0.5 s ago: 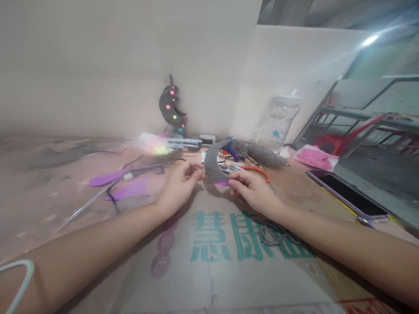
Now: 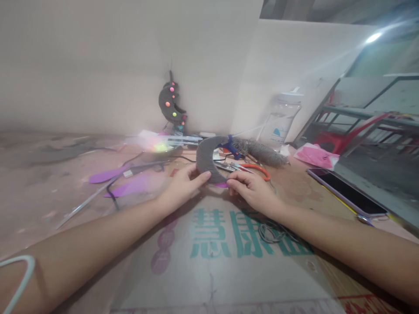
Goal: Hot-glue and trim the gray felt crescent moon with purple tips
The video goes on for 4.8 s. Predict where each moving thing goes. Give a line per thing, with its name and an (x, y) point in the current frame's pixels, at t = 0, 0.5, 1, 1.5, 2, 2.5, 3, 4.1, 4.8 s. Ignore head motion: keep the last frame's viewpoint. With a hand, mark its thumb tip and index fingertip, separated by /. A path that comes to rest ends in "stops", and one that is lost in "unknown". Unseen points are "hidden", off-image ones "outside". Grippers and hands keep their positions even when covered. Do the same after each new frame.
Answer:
gray crescent moon with purple tip: (205, 161) (206, 164) (207, 166) (205, 164) (207, 167) (207, 167) (212, 169) (209, 166) (208, 166)
left hand: (213, 171)/(212, 175) (211, 172)/(212, 175) (215, 176)/(215, 179) (212, 173)/(210, 178) (216, 176)/(214, 180) (215, 175)/(213, 179) (220, 180)/(215, 185) (219, 186)/(220, 174) (221, 189)/(221, 175)
right hand: (228, 180)/(231, 189) (224, 188)/(220, 172) (223, 187)/(224, 194) (227, 181)/(225, 181) (228, 179)/(232, 184) (230, 175)/(227, 169) (217, 193)/(221, 193) (223, 181)/(223, 190) (222, 184)/(222, 187)

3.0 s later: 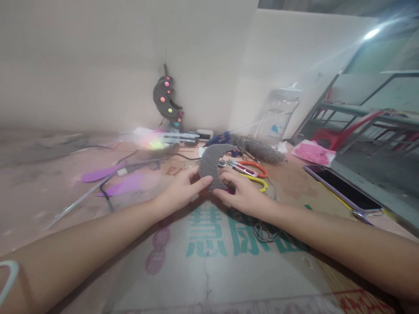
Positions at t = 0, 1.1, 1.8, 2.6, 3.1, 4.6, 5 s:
gray crescent moon with purple tip: (209, 167) (205, 163) (204, 163) (209, 163) (210, 163) (216, 158) (217, 158)
left hand: (217, 178)/(212, 182) (215, 183)/(216, 172) (217, 187)/(218, 173) (213, 184)/(217, 175) (212, 178)/(212, 169) (214, 187)/(212, 193) (211, 179)/(211, 192)
right hand: (214, 191)/(218, 190) (220, 179)/(220, 187) (219, 181)/(219, 184) (221, 177)/(226, 185) (222, 175)/(227, 184) (227, 167)/(229, 178) (228, 167)/(230, 177)

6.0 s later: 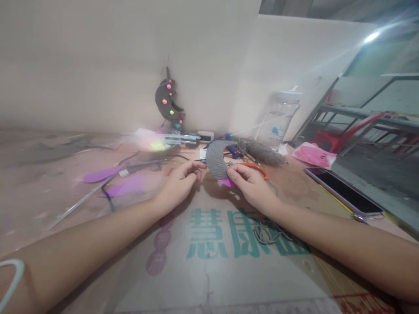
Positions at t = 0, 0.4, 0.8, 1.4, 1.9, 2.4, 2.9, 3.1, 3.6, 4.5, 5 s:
gray crescent moon with purple tip: (215, 160) (216, 161) (224, 154) (212, 163) (207, 164) (207, 164) (206, 164) (207, 164) (211, 167) (215, 170) (218, 174)
left hand: (197, 179)/(205, 173) (216, 193)/(212, 196) (219, 194)/(215, 207) (210, 174)/(204, 171) (204, 171)/(203, 166) (203, 171)/(202, 166) (214, 185)/(211, 171) (217, 188)/(214, 171) (216, 190)/(217, 177) (216, 184)/(217, 181) (214, 180)/(210, 192)
right hand: (228, 170)/(230, 181) (227, 171)/(230, 181) (235, 162)/(237, 174) (223, 179)/(227, 187) (227, 172)/(222, 180) (222, 183)/(223, 185) (223, 179)/(220, 182) (218, 187)/(216, 180) (219, 187)/(221, 190) (219, 185)/(225, 192) (221, 182)/(229, 190)

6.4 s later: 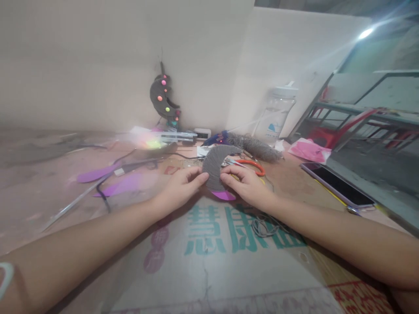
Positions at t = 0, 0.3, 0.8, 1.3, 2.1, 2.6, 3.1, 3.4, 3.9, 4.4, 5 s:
gray crescent moon with purple tip: (212, 169) (212, 169) (203, 163) (200, 160) (202, 161) stops
left hand: (212, 175)/(211, 184) (211, 174)/(212, 183) (206, 168)/(210, 168) (203, 164)/(204, 169) (211, 169)/(208, 171) stops
right hand: (221, 175)/(223, 183) (222, 172)/(225, 182) (229, 162)/(227, 172) (237, 167)/(236, 162) (230, 175)/(218, 165) (231, 173)/(221, 168) stops

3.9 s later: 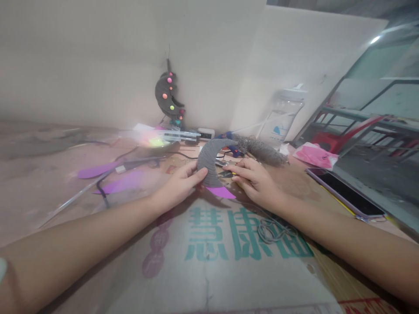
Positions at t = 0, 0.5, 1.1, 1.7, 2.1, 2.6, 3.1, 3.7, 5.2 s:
gray crescent moon with purple tip: (207, 164) (207, 165) (207, 164) (207, 164) (208, 165) (208, 164) (212, 170) (212, 172) (212, 168)
left hand: (213, 170)/(212, 174) (212, 171)/(213, 174) (213, 170)/(213, 173) (212, 170)/(215, 170) (212, 171)/(214, 171) (213, 170)/(214, 171) (213, 176)/(214, 175) (216, 180)/(212, 188) (216, 175)/(217, 178)

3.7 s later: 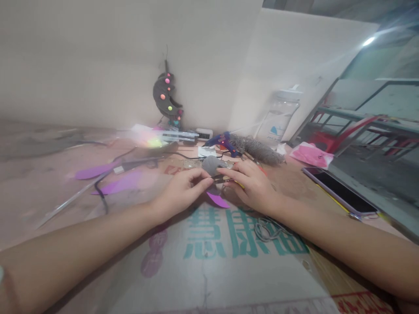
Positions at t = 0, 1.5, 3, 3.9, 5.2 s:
gray crescent moon with purple tip: (210, 172) (210, 168) (205, 162) stops
left hand: (214, 179)/(210, 188) (213, 175)/(215, 178) (206, 166)/(207, 173) stops

